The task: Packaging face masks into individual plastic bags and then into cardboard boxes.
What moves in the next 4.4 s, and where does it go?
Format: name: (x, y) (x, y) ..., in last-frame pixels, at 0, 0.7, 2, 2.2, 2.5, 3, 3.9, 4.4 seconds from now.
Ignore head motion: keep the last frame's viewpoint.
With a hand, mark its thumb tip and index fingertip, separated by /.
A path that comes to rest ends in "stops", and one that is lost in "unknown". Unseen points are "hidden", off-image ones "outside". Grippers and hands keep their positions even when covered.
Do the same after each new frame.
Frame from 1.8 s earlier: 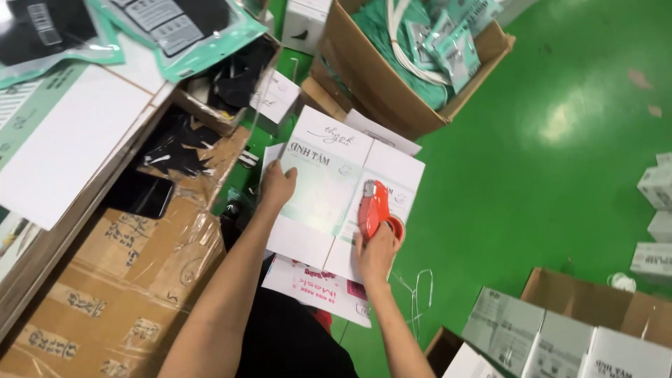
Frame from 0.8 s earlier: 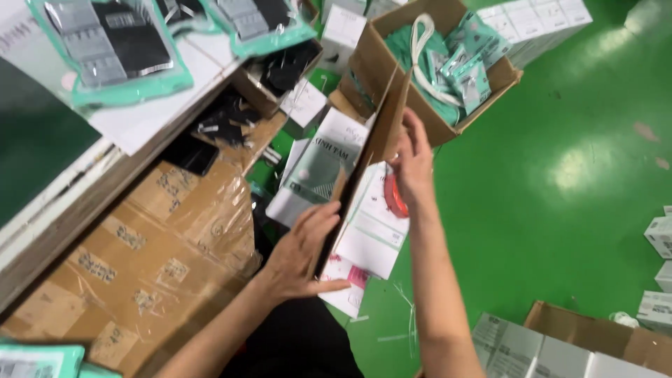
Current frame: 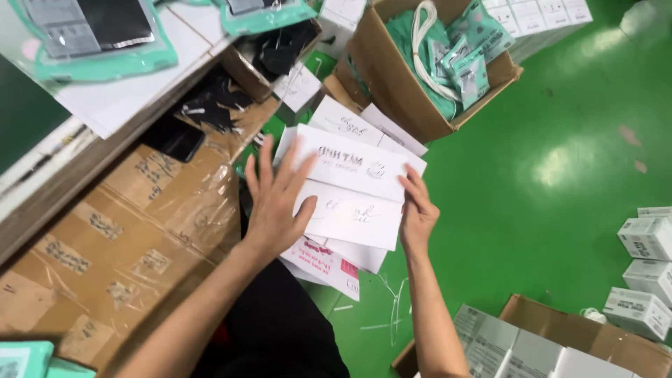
white printed cardboard box: (350, 189) (348, 193) (316, 196) (344, 192) (358, 189) (381, 192) (366, 187) (356, 201)
orange tape dispenser: (422, 199) (425, 174) (331, 193) (403, 201) (465, 229) (425, 178) hidden hidden
left hand: (314, 194)/(303, 149) (315, 203)/(317, 169) (311, 219)/(282, 139) (320, 227)/(311, 149) (338, 212)/(374, 177) (377, 148)/(371, 110) (372, 244)/(386, 208) outside
right hand: (406, 192)/(402, 178) (477, 167)/(454, 161) (373, 174)/(374, 183) (430, 198)/(428, 192) (476, 228)/(483, 231) (416, 191)/(427, 185) (423, 228)/(417, 200) unknown

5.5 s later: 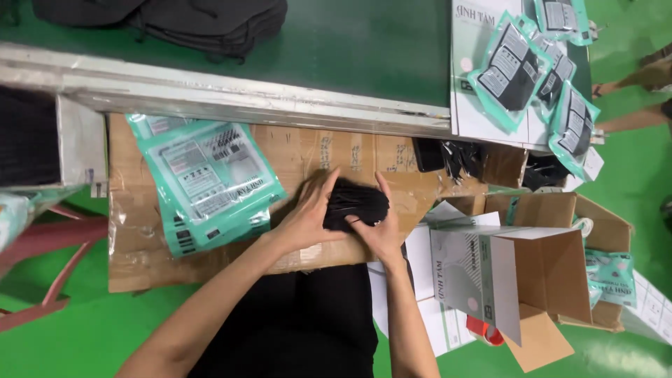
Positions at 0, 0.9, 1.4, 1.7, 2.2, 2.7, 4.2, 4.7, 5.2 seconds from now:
stack of black masks: (355, 205) (280, 215) (301, 229) (290, 198) (314, 244) (340, 247) hidden hidden hidden
teal plastic mask bag: (213, 173) (213, 173) (253, 202) (225, 169) (331, 242) (352, 245) (397, 221) (390, 204) (390, 204)
stack of black masks: (178, 19) (178, 19) (178, 19) (178, 19) (178, 19) (178, 19) (174, 21) (217, 12) (364, 171)
left hand: (346, 239)/(334, 167) (234, 216)/(235, 212) (226, 251)/(208, 238) (261, 224)/(256, 210) (330, 271)/(327, 243) (330, 219)/(327, 216) (109, 15)/outside (227, 40)/(218, 3) (297, 223)/(304, 196)
right hand: (346, 221)/(380, 175) (284, 210)/(281, 196) (299, 226)/(303, 210) (299, 226)/(303, 217) (348, 258)/(349, 244) (406, 210)/(403, 206) (365, 231)/(366, 212) (355, 220)/(355, 205) (386, 171)/(395, 176)

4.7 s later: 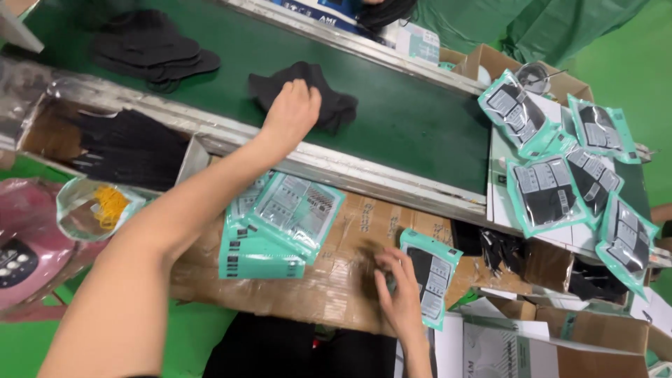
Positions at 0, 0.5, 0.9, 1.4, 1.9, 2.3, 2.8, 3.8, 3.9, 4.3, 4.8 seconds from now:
teal plastic mask bag: (425, 277) (425, 277) (425, 277) (425, 277) (425, 277) (425, 277) (425, 277) (425, 277) (425, 277) (447, 264) (619, 262)
stack of black masks: (304, 97) (391, 227) (357, 264) (366, 262) (304, 258) (327, 278) (322, 256) (361, 330) (363, 329) hidden hidden
teal plastic mask bag: (294, 212) (294, 212) (294, 212) (294, 212) (283, 198) (332, 226) (337, 217) (416, 319) (416, 317) (410, 294) (472, 276)
teal pack of black masks: (546, 192) (546, 192) (546, 192) (546, 192) (546, 192) (546, 192) (546, 192) (546, 192) (546, 192) (546, 192) (538, 241)
left hand: (307, 115)/(309, 92) (332, 259)/(341, 238) (344, 276)/(340, 220) (291, 250)/(303, 237) (287, 244)/(294, 231) (322, 274)/(324, 269) (328, 257)/(324, 251) (376, 283)/(377, 279) (379, 285)/(381, 282) (386, 287)/(377, 263) (416, 285)/(421, 242)
right hand: (380, 271)/(383, 256) (412, 233)/(420, 239) (366, 264)/(388, 244) (374, 264)/(377, 252) (320, 246)/(324, 237) (342, 263)/(353, 256) (354, 280)/(355, 282) (436, 302)/(435, 299) (429, 304)/(430, 296) (431, 276)/(461, 260) (531, 266)/(534, 243)

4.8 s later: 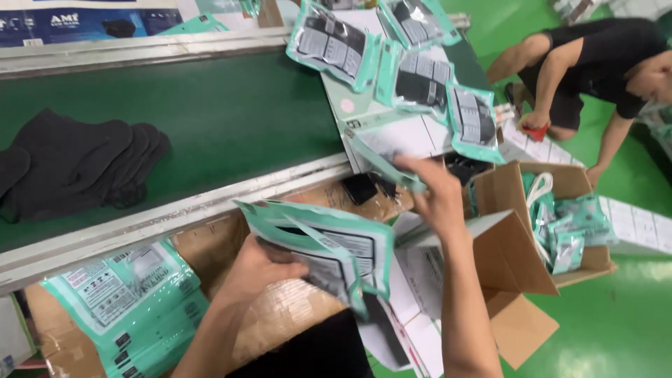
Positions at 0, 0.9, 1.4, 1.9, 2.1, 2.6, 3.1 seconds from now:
teal plastic mask bag: (341, 242) (280, 253) (545, 288) hidden hidden hidden hidden
teal plastic mask bag: (310, 257) (261, 265) (552, 301) hidden hidden hidden hidden
stack of black masks: (79, 166) (79, 166) (79, 166) (79, 166) (8, 128) (205, 164) (266, 253)
teal pack of black masks: (386, 166) (288, 237) (552, 263) hidden hidden hidden hidden
teal pack of black masks: (334, 44) (302, 217) (546, 239) hidden hidden hidden hidden
left hand: (301, 266)/(295, 215) (276, 263)/(262, 222) (296, 286)/(299, 247) outside outside (169, 192)/(173, 166) (249, 283)/(219, 240)
right hand: (410, 179)/(401, 158) (323, 269)/(329, 218) (556, 289)/(549, 259) (440, 237)/(435, 235) (471, 230)/(466, 223) (328, 255)/(339, 208) (262, 284)/(267, 250)

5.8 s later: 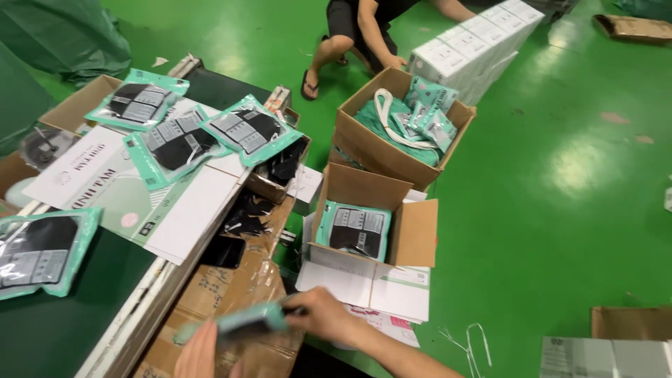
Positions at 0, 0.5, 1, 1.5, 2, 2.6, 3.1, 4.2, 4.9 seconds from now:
stack of black masks: (257, 323) (251, 350) outside hidden hidden hidden hidden hidden hidden
teal plastic mask bag: (236, 323) (244, 339) outside outside outside outside outside (361, 200) hidden
teal pack of black masks: (40, 252) (40, 252) (40, 252) (40, 252) outside (63, 350) (66, 353) (353, 168) hidden
teal pack of black masks: (176, 144) (176, 144) (176, 144) (176, 144) (176, 144) (192, 279) (187, 269) (398, 111) hidden
teal pack of black masks: (139, 102) (139, 102) (139, 102) (139, 102) (139, 102) (139, 102) (153, 207) (357, 111) hidden
right hand: (289, 321)/(279, 306) (258, 316)/(254, 297) (272, 314)/(271, 312) (102, 277)/(93, 273) (20, 337)/(1, 339) (103, 207)/(107, 214) (98, 205)/(113, 202) (364, 159)/(345, 136) (359, 232)/(351, 219)

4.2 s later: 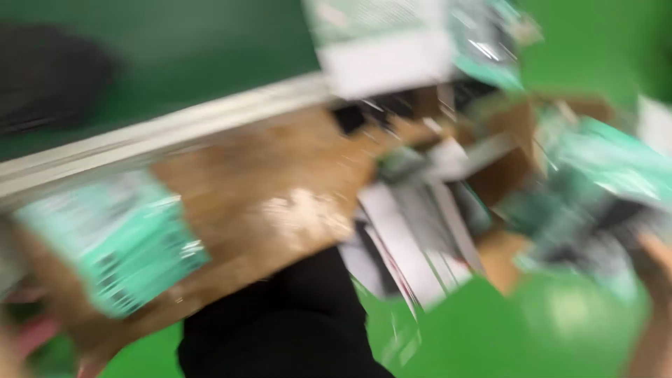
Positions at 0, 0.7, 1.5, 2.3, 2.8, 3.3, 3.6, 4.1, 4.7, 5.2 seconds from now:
stack of black masks: (47, 76) (170, 165) (262, 233) (158, 236) (199, 263) (249, 219) (262, 226) (293, 266) (290, 253) hidden
teal plastic mask bag: (94, 215) (94, 215) (94, 215) (102, 211) (124, 234) (212, 201) (261, 218) (305, 246) (296, 232) (280, 240)
teal pack of black masks: hidden hidden hidden hidden (412, 27) (412, 27) (412, 27) (412, 27) (412, 27) (289, 221)
right hand: (605, 207)/(601, 171) (470, 234)/(471, 219) (283, 237)/(290, 187) (211, 202)/(212, 193) (239, 228)/(246, 220) (289, 232)/(289, 231) (312, 226)/(309, 214) (359, 201)/(359, 193) (362, 116)/(364, 97) (325, 219)/(307, 206)

